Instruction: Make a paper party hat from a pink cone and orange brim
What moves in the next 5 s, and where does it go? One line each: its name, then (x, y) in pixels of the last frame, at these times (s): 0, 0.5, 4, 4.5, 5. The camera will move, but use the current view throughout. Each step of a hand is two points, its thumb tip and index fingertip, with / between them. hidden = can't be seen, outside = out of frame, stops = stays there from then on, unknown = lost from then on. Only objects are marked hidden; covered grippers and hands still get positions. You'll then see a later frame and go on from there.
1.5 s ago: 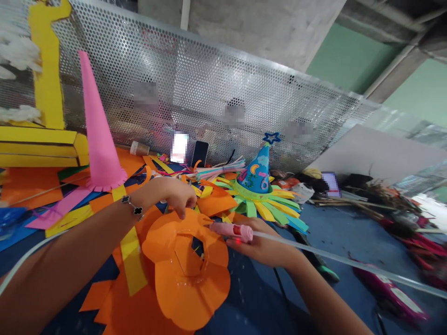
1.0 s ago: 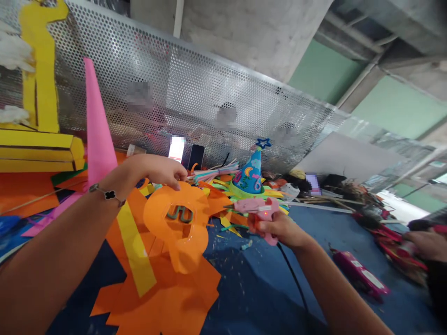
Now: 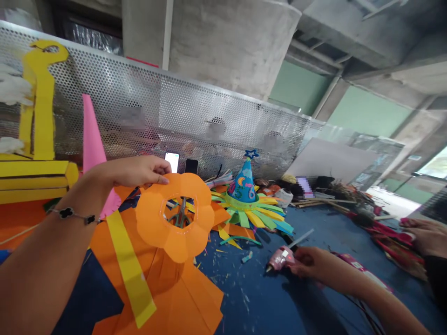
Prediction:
pink paper cone: (94, 154) (94, 154) hidden (205, 265) (205, 265)
orange flower-shaped paper brim: (176, 219) (191, 198) (290, 213) (281, 213) (285, 178)
left hand: (170, 184)/(163, 183) (179, 173)/(173, 172) unknown

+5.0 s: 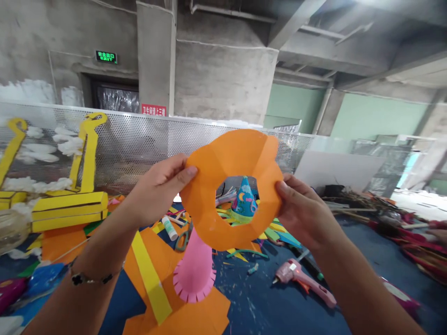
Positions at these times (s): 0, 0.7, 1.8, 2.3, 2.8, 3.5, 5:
pink paper cone: (198, 253) (198, 253) (198, 253) (198, 253) (198, 253) (207, 222) (242, 215)
orange flower-shaped paper brim: (233, 190) (206, 201) (193, 282) (191, 282) (190, 294) (193, 298) (232, 291)
left hand: (197, 168)/(194, 180) (177, 171)/(174, 180) (172, 238)/(164, 248) (172, 243)/(163, 252) (173, 254)/(164, 254) (196, 264)/(196, 232) (236, 259)/(235, 226)

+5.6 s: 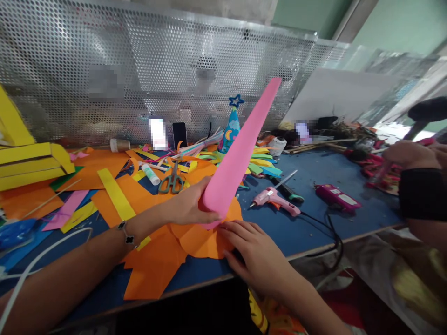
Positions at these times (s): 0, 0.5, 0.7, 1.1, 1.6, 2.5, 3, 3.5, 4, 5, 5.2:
pink paper cone: (237, 163) (238, 162) (253, 172) (246, 161) (257, 171) (236, 164) (240, 163) (232, 163) stops
orange flower-shaped paper brim: (208, 233) (216, 239) (214, 240) (217, 238) (213, 244) (218, 242) (218, 240) stops
left hand: (222, 220)/(223, 182) (222, 221)/(228, 186) (226, 228)/(230, 186) (232, 224)/(228, 186) (226, 230)/(232, 188) (225, 222)/(229, 185) (233, 224)/(228, 181) (224, 216)/(224, 190) (231, 220)/(222, 179) (233, 219)/(225, 182) (234, 217)/(222, 181)
right hand: (228, 248)/(218, 235) (240, 246)/(228, 240) (236, 249)/(224, 241) (246, 239)/(235, 235) (237, 246)/(226, 241) (241, 239)/(232, 236) (247, 234)/(237, 231) (237, 241)/(228, 237) (238, 235)/(226, 228) stops

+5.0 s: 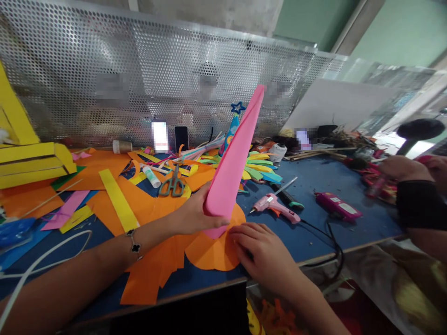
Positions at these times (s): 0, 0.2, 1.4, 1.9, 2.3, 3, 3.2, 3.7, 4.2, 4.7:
pink paper cone: (233, 166) (233, 167) (229, 155) (232, 159) (238, 148) (234, 156) (234, 162) (233, 167) (233, 170) (219, 150)
orange flower-shaped paper brim: (214, 242) (214, 242) (218, 236) (218, 240) (217, 233) (218, 232) (218, 235) (218, 234) (218, 236) (224, 234)
left hand: (232, 223)/(225, 186) (233, 221)/(222, 185) (231, 213)/(223, 180) (229, 218)/(225, 181) (229, 216)/(226, 177) (228, 210)/(226, 176) (227, 210)/(226, 178) (226, 211)/(226, 178) (231, 213)/(224, 182) (226, 207)/(223, 175)
right hand: (238, 239)/(227, 236) (240, 237)/(227, 233) (253, 227)/(242, 217) (246, 236)/(246, 240) (254, 229)/(246, 229) (242, 235)/(233, 229) (241, 237)/(242, 246) (243, 235)/(239, 237) (243, 230)/(228, 221) (259, 227)/(247, 220)

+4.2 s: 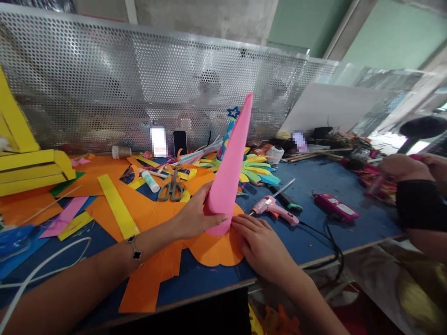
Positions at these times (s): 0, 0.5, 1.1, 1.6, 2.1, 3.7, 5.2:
pink paper cone: (230, 173) (216, 154) (234, 175) (229, 173) (211, 161) (156, 172) (146, 171)
orange flower-shaped paper brim: (217, 239) (223, 237) (217, 249) (215, 245) (219, 236) (171, 194) (186, 197)
left hand: (229, 216)/(222, 185) (224, 210)/(220, 178) (230, 229)/(226, 189) (228, 220)/(223, 189) (220, 205)/(217, 183) (159, 167)/(176, 168) (151, 172)/(152, 173)
right hand: (242, 233)/(227, 224) (258, 230)/(245, 223) (248, 233)/(235, 227) (245, 236)/(227, 222) (252, 229)/(244, 214) (190, 178)/(186, 177) (184, 195)/(188, 201)

